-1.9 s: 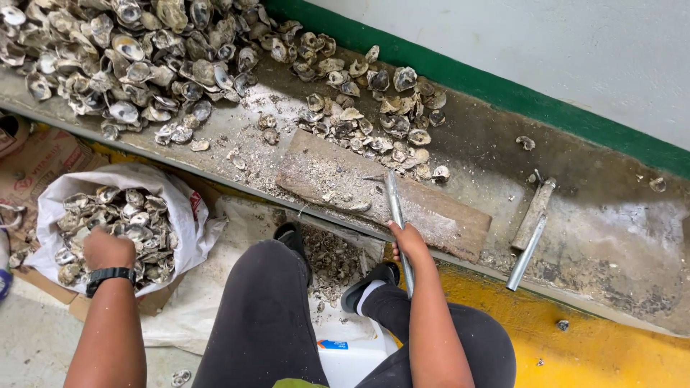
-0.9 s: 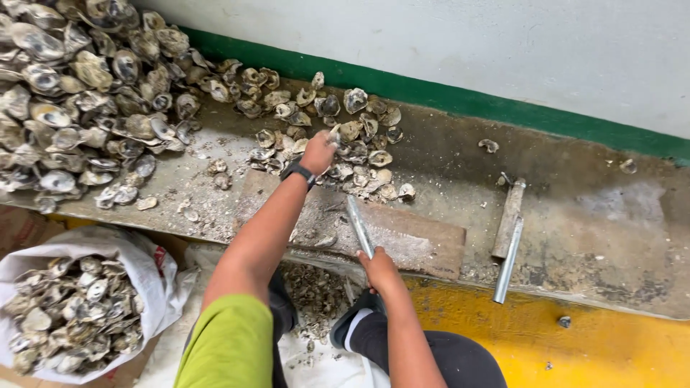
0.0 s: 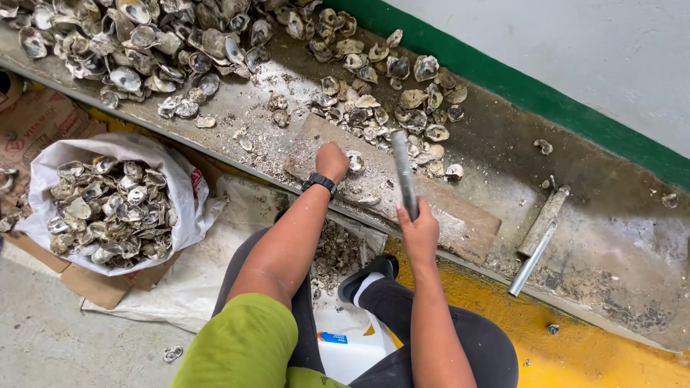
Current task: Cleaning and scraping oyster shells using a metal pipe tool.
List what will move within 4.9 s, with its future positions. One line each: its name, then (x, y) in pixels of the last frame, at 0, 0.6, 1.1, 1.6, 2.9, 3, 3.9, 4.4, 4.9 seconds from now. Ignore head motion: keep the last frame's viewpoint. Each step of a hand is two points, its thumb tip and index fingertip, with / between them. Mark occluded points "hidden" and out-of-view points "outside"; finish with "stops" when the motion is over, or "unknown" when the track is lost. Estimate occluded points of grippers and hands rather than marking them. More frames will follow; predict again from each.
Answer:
metal pipe tool with spike: (410, 200) (388, 217) (434, 204) (436, 207) (458, 213) (456, 210) (419, 243) (399, 226) (396, 212)
gray-white oyster shell: (354, 162) (352, 162) (357, 150) (328, 131) hidden hidden hidden hidden hidden
oval pale oyster shell: (437, 133) (437, 133) (437, 133) (437, 133) (434, 117) (416, 122) (356, 191) (337, 151) (350, 173)
left hand: (342, 150)/(339, 152) (344, 161)/(340, 148) (347, 148)/(348, 142) (324, 132)/(323, 125) (437, 127)/(433, 109) (422, 120)/(414, 120) (357, 184)/(346, 182) (333, 141)/(332, 137) (340, 170)/(332, 163)
right hand: (398, 206)/(404, 209) (380, 220)/(390, 220) (420, 201)/(423, 204) (425, 203)/(426, 209) (455, 202)/(455, 206) (451, 199)/(450, 203) (407, 238)/(409, 244) (388, 226)/(393, 219) (386, 219)/(393, 213)

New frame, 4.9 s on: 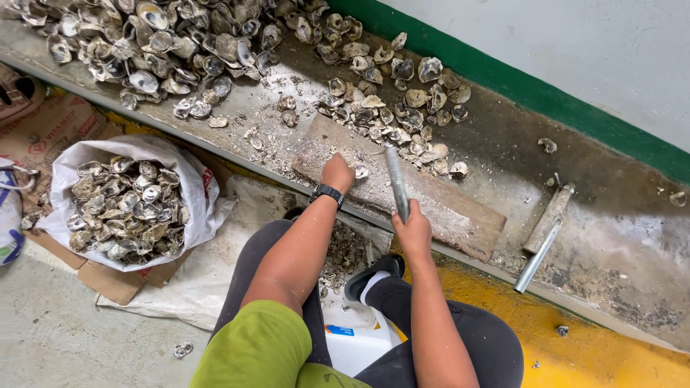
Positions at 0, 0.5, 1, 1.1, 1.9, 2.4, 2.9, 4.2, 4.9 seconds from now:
metal pipe tool with spike: (403, 209) (433, 201) (394, 218) (401, 215) (429, 211) (429, 212) (441, 210) (419, 203) (416, 203)
oval pale oyster shell: (359, 171) (360, 171) (362, 172) (359, 165) (283, 142) hidden hidden hidden hidden
rough dark-and-white oyster shell: (410, 119) (410, 119) (410, 119) (410, 119) (410, 119) (410, 119) (416, 109) (358, 161) (361, 153)
left hand: (349, 169)/(341, 163) (351, 168)/(344, 163) (348, 164)/(347, 160) (349, 162)/(348, 159) (272, 142)/(274, 136) (206, 158)/(178, 153) (410, 124)/(415, 114) (345, 158)/(346, 150) (355, 148)/(352, 148)
right hand: (394, 216)/(401, 210) (415, 201)/(421, 200) (382, 223)/(387, 215) (392, 218)/(399, 206) (417, 204)/(420, 202) (421, 200)/(423, 199) (436, 197)/(438, 197) (410, 200)/(412, 197) (406, 202)/(407, 201)

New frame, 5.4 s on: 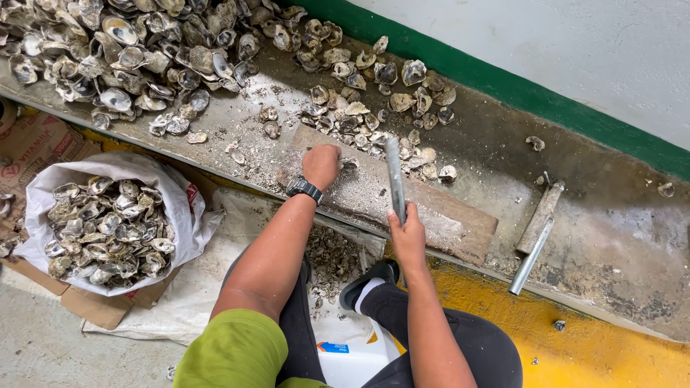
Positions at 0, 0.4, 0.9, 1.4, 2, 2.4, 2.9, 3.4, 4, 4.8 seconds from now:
metal pipe tool with spike: (399, 205) (397, 204) (436, 206) (434, 214) (396, 225) (405, 207) (403, 208) (405, 209) (377, 227) (394, 203)
left hand: (333, 159)/(337, 159) (334, 158)/(337, 161) (336, 157)/(339, 159) (338, 156)/(340, 157) (337, 161)/(333, 159) (337, 161)/(336, 160) (350, 175)/(344, 168) (343, 161)/(337, 158) (344, 162)/(339, 159) (339, 168)/(333, 162)
right hand: (389, 209)/(396, 211) (388, 209)/(392, 215) (415, 213)/(420, 206) (416, 215)/(416, 213) (384, 219)/(387, 219) (394, 206)/(397, 210) (393, 205)/(398, 207) (395, 209)/(397, 209) (370, 225)/(380, 225) (384, 207)/(393, 205)

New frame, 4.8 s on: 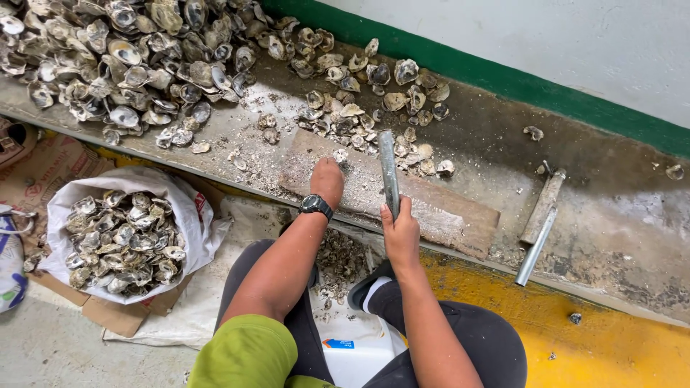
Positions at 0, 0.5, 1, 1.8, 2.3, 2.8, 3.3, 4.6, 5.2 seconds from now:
metal pipe tool with spike: (392, 200) (390, 195) (396, 202) (372, 210) (377, 210) (391, 194) (410, 196) (380, 210) (383, 209)
rough dark-and-white oyster shell: (340, 157) (341, 158) (340, 158) (342, 166) (346, 166) (348, 165) (351, 184) (349, 175) (352, 164)
left hand: (339, 170)/(333, 164) (328, 171)/(328, 168) (329, 175)/(328, 170) (328, 177)/(331, 173) (332, 175)/(334, 172) (329, 180)/(332, 176) (331, 178)/(333, 172) (333, 169)/(335, 164) (345, 178)/(343, 161)
right hand: (383, 204)/(392, 203) (380, 203)/(386, 202) (380, 209)/(387, 206) (364, 217)/(376, 215) (369, 217)/(376, 213) (381, 202)/(391, 207) (398, 198)/(406, 200) (374, 213)/(385, 217) (376, 214)/(386, 207)

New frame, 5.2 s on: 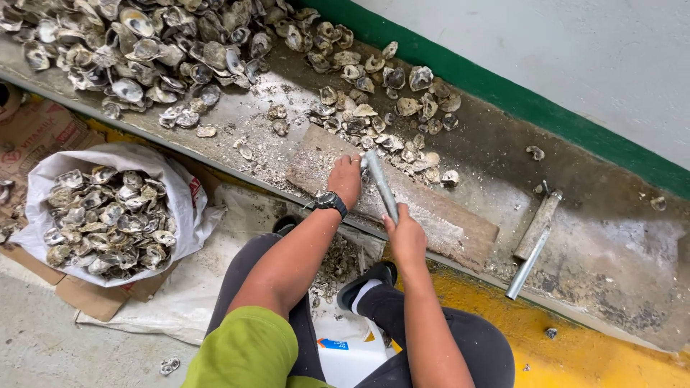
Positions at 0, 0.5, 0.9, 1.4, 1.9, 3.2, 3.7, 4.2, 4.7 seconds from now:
metal pipe tool with spike: (392, 211) (418, 213) (415, 200) (390, 210) (403, 209) (401, 209) (401, 207) (407, 207) (405, 203)
rough dark-and-white oyster shell: (363, 164) (359, 165) (352, 161) (353, 161) (349, 163) hidden hidden hidden hidden
elongated cream oyster shell: (428, 106) (428, 106) (428, 106) (428, 106) (428, 106) (428, 106) (428, 106) (449, 94) (405, 97)
left hand: (355, 176)/(355, 159) (361, 160)/(351, 151) (343, 165)/(343, 159) (343, 164)/(344, 162) (343, 169)/(343, 160) (381, 114)/(385, 101) (409, 116)/(414, 108) (435, 105)/(455, 91) (394, 103)/(397, 107)
right hand: (385, 216)/(395, 210) (408, 209)/(411, 206) (403, 210)/(407, 207) (380, 212)/(384, 216) (394, 204)/(397, 211) (395, 213)/(406, 214) (396, 210)/(407, 212) (403, 208)/(412, 213) (401, 205)/(408, 208)

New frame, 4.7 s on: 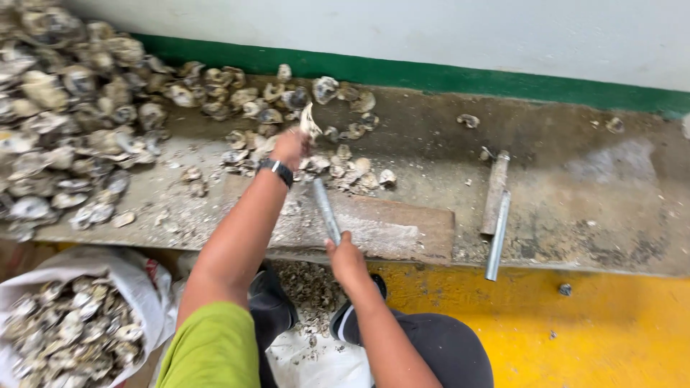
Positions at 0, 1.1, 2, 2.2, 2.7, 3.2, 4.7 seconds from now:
metal pipe tool with spike: (335, 235) (359, 282) (340, 251) (330, 258) (331, 255) (327, 255) (346, 256)
elongated cream oyster shell: (308, 122) (257, 199) (286, 213) (284, 212) (286, 213) (283, 212) (18, 346)
left hand: (302, 130)/(307, 133) (254, 204)/(255, 199) (268, 209)/(272, 203) (267, 209)/(269, 205) (268, 210)/(268, 204) (270, 211)/(270, 206) (34, 340)/outside
right hand: (329, 241)/(342, 237) (350, 270)/(347, 278) (336, 267)/(344, 248) (331, 273)/(335, 252) (332, 270)/(339, 257) (328, 272)/(339, 256) (335, 249)/(340, 253)

